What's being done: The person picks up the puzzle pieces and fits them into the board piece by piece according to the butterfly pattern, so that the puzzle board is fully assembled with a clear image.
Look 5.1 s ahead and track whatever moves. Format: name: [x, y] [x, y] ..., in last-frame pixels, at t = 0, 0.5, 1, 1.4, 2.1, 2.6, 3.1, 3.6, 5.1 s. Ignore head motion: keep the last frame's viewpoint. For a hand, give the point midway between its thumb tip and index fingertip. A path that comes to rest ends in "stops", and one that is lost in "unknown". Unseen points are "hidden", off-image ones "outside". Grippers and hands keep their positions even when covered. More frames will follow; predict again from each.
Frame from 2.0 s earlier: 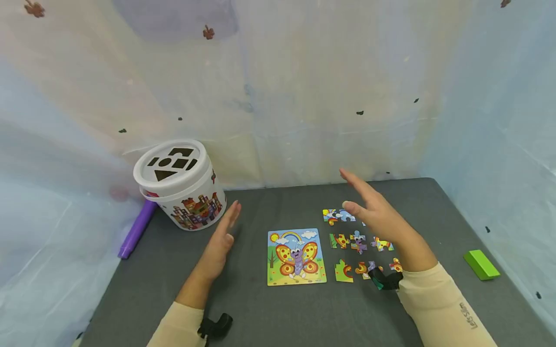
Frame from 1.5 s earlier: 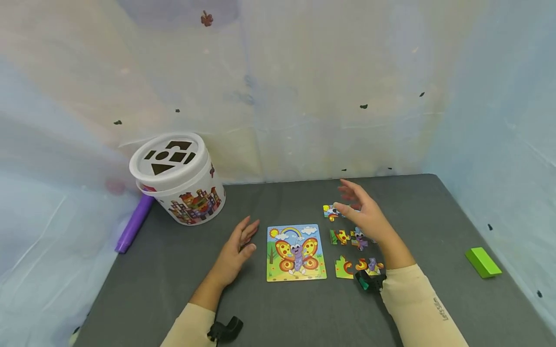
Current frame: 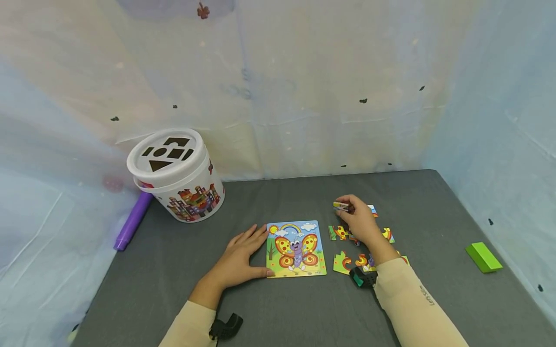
corner puzzle piece with yellow sun: [341, 206] [341, 202] [316, 211] [292, 227] [280, 235] [277, 233] stops
right hand: [335, 206] [335, 197] [313, 206] [292, 223] [284, 243] [280, 254] [272, 250] [271, 245] [374, 173]

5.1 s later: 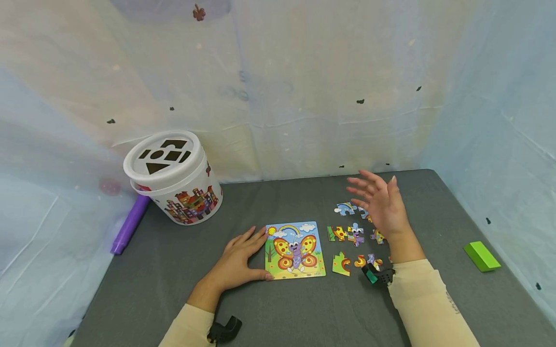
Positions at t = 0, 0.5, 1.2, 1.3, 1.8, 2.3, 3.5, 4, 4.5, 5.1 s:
blue puzzle piece with rainbow: [345, 208] [345, 208] [346, 208] [345, 209] [343, 211] [346, 213] [320, 211] [296, 229] [293, 233] [292, 233]
right hand: [372, 173] [370, 181] [347, 207] [347, 210] [346, 210] [349, 215] [326, 210] [303, 226] [299, 230] [294, 232]

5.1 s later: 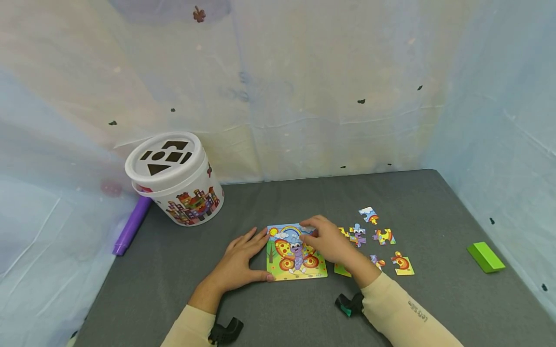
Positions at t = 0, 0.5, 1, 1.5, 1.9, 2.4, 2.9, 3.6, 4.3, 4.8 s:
right hand: [295, 233] [285, 256] unknown

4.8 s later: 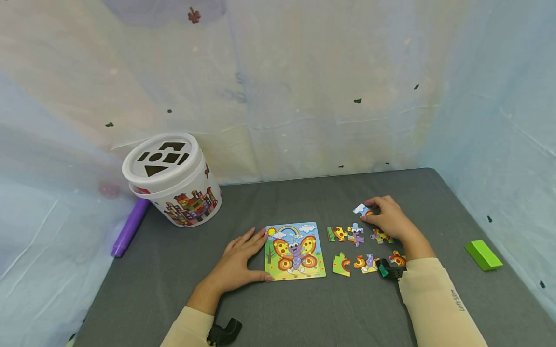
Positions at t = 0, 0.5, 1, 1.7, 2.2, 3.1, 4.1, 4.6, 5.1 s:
corner puzzle piece with cloud and wing tip: [363, 210] [363, 213] [350, 206] [315, 224] [309, 229] stops
right hand: [361, 211] [361, 209] [349, 201] [314, 220] [307, 227] [302, 247] [335, 198] [339, 212] [338, 234]

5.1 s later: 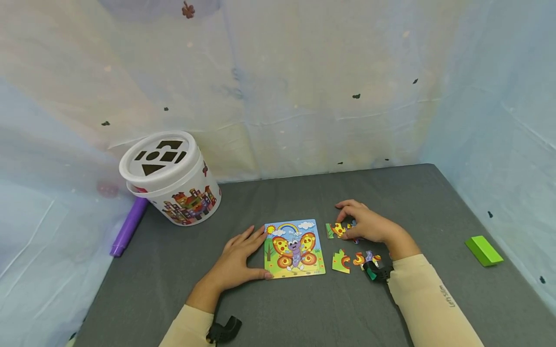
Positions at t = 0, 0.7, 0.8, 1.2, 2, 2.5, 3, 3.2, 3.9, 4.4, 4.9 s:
puzzle piece with green tree and yellow wing: [336, 230] [328, 215] [325, 217] [303, 226] [276, 245] stops
right hand: [337, 231] [329, 215] [326, 215] [307, 224] [284, 245] [277, 249] [278, 261] [280, 273] [278, 274] [277, 259] [303, 211]

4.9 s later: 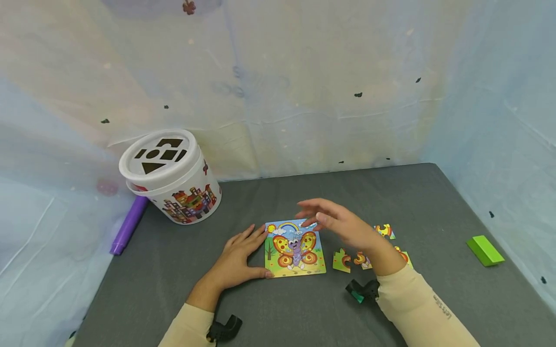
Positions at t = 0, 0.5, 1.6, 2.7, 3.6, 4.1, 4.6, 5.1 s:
puzzle piece with purple butterfly face: [356, 230] [356, 230] [356, 230] [361, 226] [370, 216] [351, 224] [324, 250] [300, 252]
right hand: [304, 211] [319, 197] [360, 217] [357, 225] [363, 218] [347, 227] [319, 247] [303, 247]

